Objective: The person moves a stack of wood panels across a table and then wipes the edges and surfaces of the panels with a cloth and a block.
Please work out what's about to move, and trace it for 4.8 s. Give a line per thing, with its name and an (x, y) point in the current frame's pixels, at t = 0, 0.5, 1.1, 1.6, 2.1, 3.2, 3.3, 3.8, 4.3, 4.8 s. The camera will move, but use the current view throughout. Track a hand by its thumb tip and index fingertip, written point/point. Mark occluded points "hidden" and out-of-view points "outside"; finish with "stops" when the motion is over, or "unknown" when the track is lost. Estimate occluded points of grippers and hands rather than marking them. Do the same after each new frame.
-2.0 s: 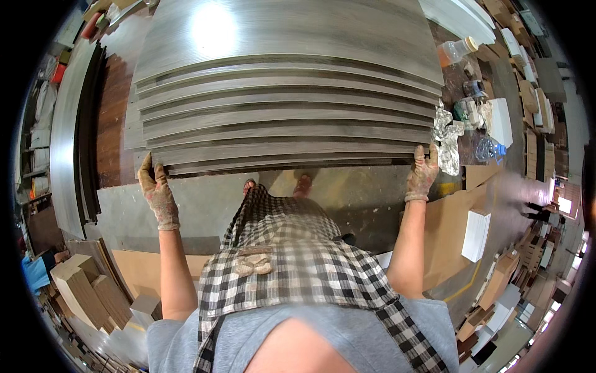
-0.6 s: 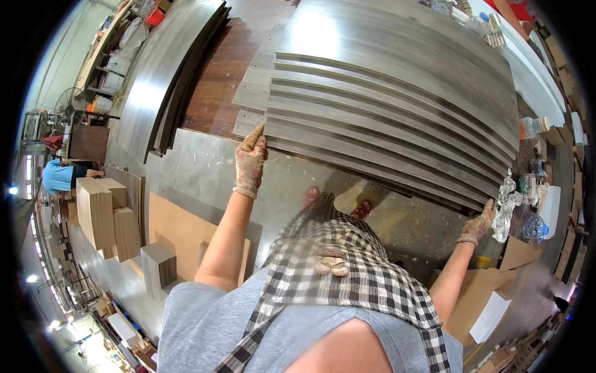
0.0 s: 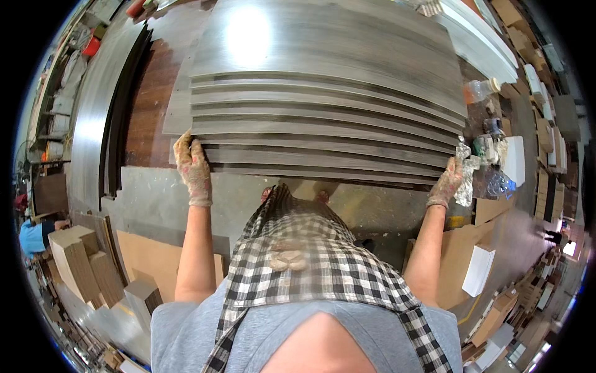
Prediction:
stack of gray wood panels: (328, 75) (315, 77) (328, 81) (333, 81) (335, 85) (343, 81) (336, 80) (335, 82) (331, 77) (326, 82)
left hand: (195, 141)/(192, 131) (197, 150)/(198, 138) (195, 151)/(196, 139) (199, 139)/(191, 127) (198, 140)/(190, 129) (197, 136)/(188, 123) (198, 138)/(187, 126) (201, 138)/(192, 127) (204, 139)/(190, 116) (208, 136)/(194, 119)
right hand: (454, 159)/(454, 154) (454, 162)/(460, 158) (451, 164)/(459, 155) (454, 167)/(457, 159) (454, 175)/(457, 166) (446, 166)/(456, 160) (445, 165)/(454, 158) (446, 169)/(454, 166) (444, 163)/(459, 152) (448, 164)/(459, 156)

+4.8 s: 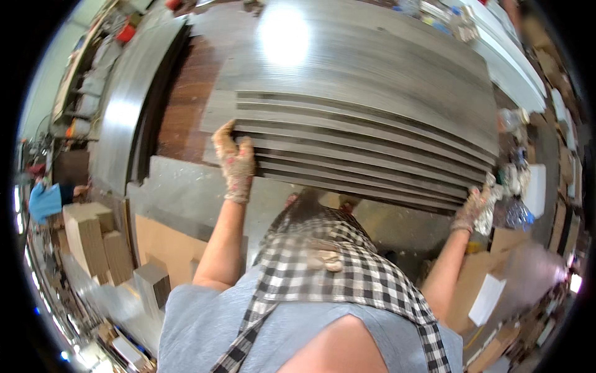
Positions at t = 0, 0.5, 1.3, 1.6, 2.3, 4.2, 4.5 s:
stack of gray wood panels: (363, 98) (377, 105) (365, 105) (374, 108) (370, 105) (352, 104) (353, 104)
left hand: (245, 140)/(232, 122) (234, 138)/(222, 127) (242, 151)/(225, 136) (237, 148)/(220, 137) (240, 156)/(225, 143) (242, 150)/(238, 144) (237, 150)/(235, 146)
right hand: (473, 188)/(484, 180) (468, 189)/(481, 181) (477, 189)/(479, 184) (475, 193)/(477, 187) (468, 197)/(473, 192) (479, 202)/(483, 192) (477, 202)/(482, 193)

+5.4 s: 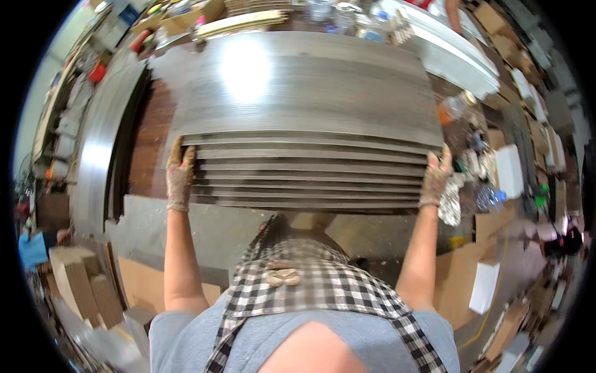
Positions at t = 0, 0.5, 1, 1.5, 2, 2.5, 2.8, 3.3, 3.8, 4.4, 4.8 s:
stack of gray wood panels: (307, 117) (311, 119) (312, 119) (306, 120) (312, 120) (331, 123) (330, 120) (328, 122) (319, 120) (312, 124) (320, 123)
left hand: (191, 146)/(183, 135) (192, 133)/(192, 125) (188, 136)/(189, 129) (189, 154)/(188, 142) (185, 156)/(184, 146) (251, 116)/(256, 94) (271, 139)/(285, 107) (195, 136)/(172, 115) (192, 149)/(185, 139) (188, 162)/(184, 156) (182, 164)/(180, 157)
right hand: (433, 154)/(445, 145) (441, 155)/(450, 147) (441, 157)/(450, 150) (447, 163)/(450, 157) (440, 163)/(446, 157) (444, 159)/(444, 151) (438, 160)/(440, 155) (430, 171)/(441, 164) (437, 167)/(442, 162) (444, 174)/(445, 170) (439, 176)/(443, 170)

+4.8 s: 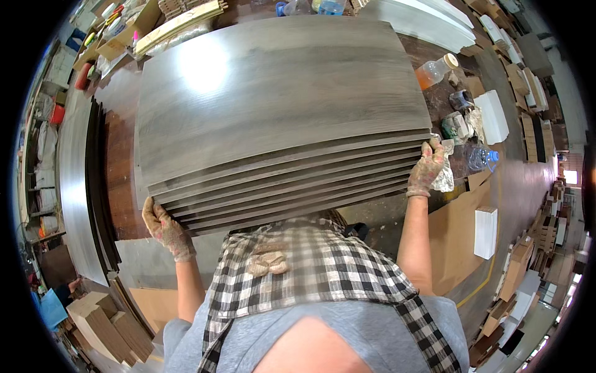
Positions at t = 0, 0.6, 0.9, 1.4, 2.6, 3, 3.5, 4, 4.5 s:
stack of gray wood panels: (284, 114) (280, 113) (275, 113) (287, 112) (301, 110) stops
stained white cloth: (443, 170) (443, 170) (443, 170) (443, 170) (443, 170) (432, 162) (414, 131) (244, 48) (233, 46)
small gray sanding block: hidden hidden hidden hidden hidden hidden (465, 150) (392, 150) (423, 150)
left hand: (154, 205)/(150, 197) (154, 192)/(145, 182) (155, 190)/(144, 178) (149, 191)/(141, 181) (430, 180)/(445, 160) (431, 162)/(437, 152) (357, 25)/(361, 13) (242, 85)/(241, 66) (232, 76)/(231, 61)
right hand: (426, 145)/(428, 137) (425, 130)/(429, 122) (428, 131)/(431, 120) (422, 133)/(427, 124) (451, 126)/(458, 118) (445, 120)/(450, 115) (470, 144)/(478, 136) (377, 154)/(401, 144) (406, 147)/(422, 141)

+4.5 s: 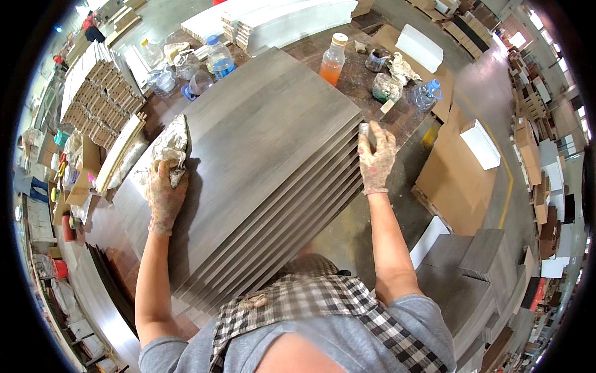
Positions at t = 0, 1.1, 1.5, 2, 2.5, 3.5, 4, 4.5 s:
stained white cloth: (168, 151) (219, 117) (224, 116) (224, 115) (220, 117) (225, 115) (224, 117) (216, 119)
small gray sanding block: (364, 131) (355, 114) (375, 108) (381, 124) (356, 139) (345, 154) (311, 182) (296, 184)
left hand: (182, 174)/(173, 163) (233, 148)/(231, 136) (233, 148)/(231, 136) (230, 147)/(226, 135) (229, 147)/(223, 137) (234, 150)/(229, 138) (237, 147)/(233, 136) (243, 141)/(238, 130)
right hand: (349, 139)/(358, 125) (353, 124)/(363, 108) (364, 114)/(372, 105) (369, 129)/(379, 120) (356, 146)/(367, 134) (335, 167)/(343, 155) (308, 195)/(312, 181) (295, 191)/(304, 175)

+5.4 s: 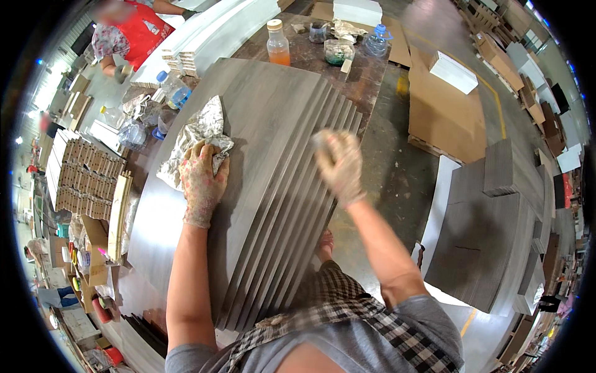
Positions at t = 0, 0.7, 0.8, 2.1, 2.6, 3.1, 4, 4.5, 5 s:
small gray sanding block: (319, 141) (328, 118) (330, 117) (372, 106) (334, 150) (291, 199) (295, 154) (284, 153) (321, 126)
right hand: (322, 146)/(325, 134) (335, 119)/(338, 109) (333, 121)/(336, 107) (367, 107)/(371, 100) (330, 164)/(333, 151) (304, 199)/(303, 185) (304, 159)/(309, 139) (285, 166)/(286, 148) (319, 138)/(322, 124)

